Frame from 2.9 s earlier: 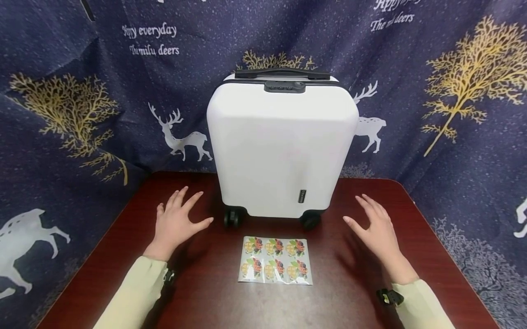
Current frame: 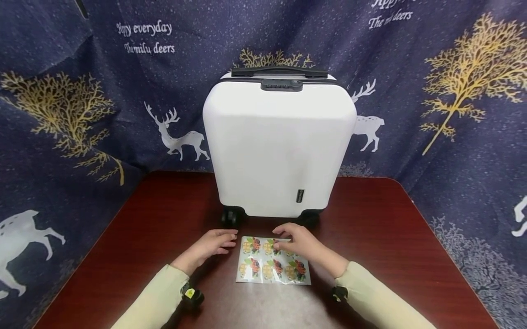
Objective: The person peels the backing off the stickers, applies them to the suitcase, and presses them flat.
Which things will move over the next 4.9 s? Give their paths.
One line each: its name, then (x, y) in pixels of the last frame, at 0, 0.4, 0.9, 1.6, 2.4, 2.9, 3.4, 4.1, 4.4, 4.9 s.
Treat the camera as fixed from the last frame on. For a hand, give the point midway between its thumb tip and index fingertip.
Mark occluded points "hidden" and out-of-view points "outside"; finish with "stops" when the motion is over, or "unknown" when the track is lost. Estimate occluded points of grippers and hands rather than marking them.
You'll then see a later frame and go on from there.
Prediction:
left hand: (234, 236) (236, 236) (237, 236) (236, 232) (245, 240) stops
right hand: (273, 241) (268, 243) (262, 243) (259, 246) (259, 247) (257, 244) (252, 239) (249, 239) stops

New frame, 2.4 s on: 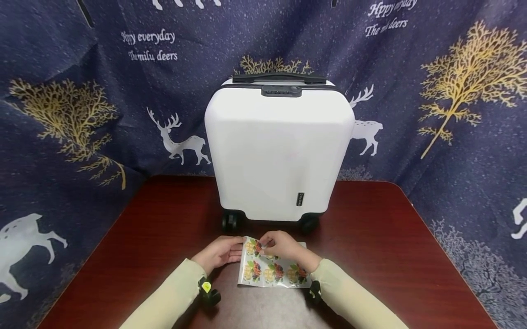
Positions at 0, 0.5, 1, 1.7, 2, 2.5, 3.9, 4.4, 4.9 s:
right hand: (259, 250) (257, 247) (253, 243) (249, 242) stops

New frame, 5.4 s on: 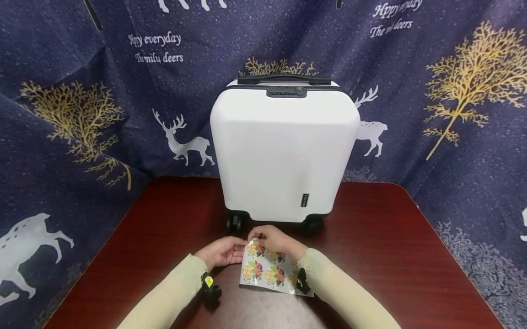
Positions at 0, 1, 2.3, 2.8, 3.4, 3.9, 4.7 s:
right hand: (251, 244) (252, 244) (253, 246) (255, 245) (258, 246) (260, 247) (264, 247)

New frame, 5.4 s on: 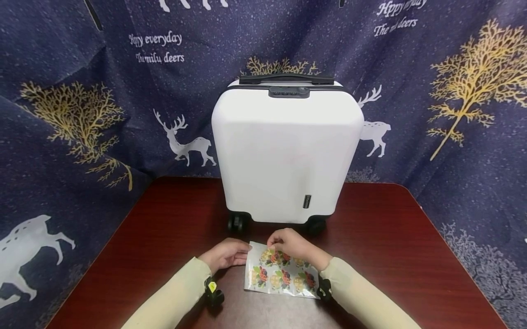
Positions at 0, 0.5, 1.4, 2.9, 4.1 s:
floral sticker with gold emblem: (269, 256) (272, 255) (272, 249) (257, 199) (245, 164)
right hand: (268, 249) (271, 246) (271, 241) (263, 191) (253, 159)

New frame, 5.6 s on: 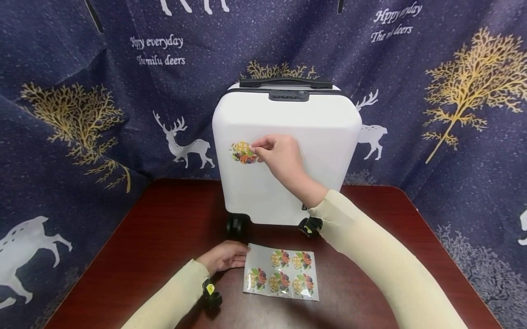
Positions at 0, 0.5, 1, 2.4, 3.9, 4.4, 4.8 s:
right hand: (250, 149) (251, 146) (252, 146) (252, 145) (251, 182) (255, 204) (261, 220)

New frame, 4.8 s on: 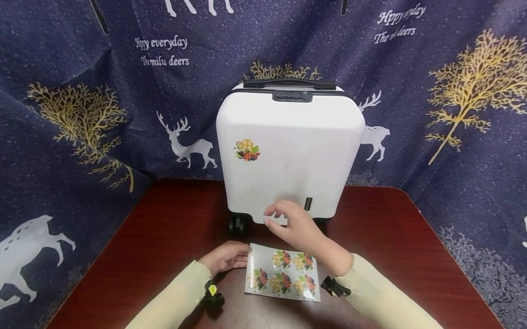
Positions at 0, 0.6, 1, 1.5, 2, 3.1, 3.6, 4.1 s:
left hand: (252, 254) (252, 255) (252, 255) (252, 255) (252, 255) (267, 254) (268, 258) (268, 259)
right hand: (264, 221) (272, 235) (277, 242) (281, 250) (282, 253) (281, 257) (279, 256) (274, 257)

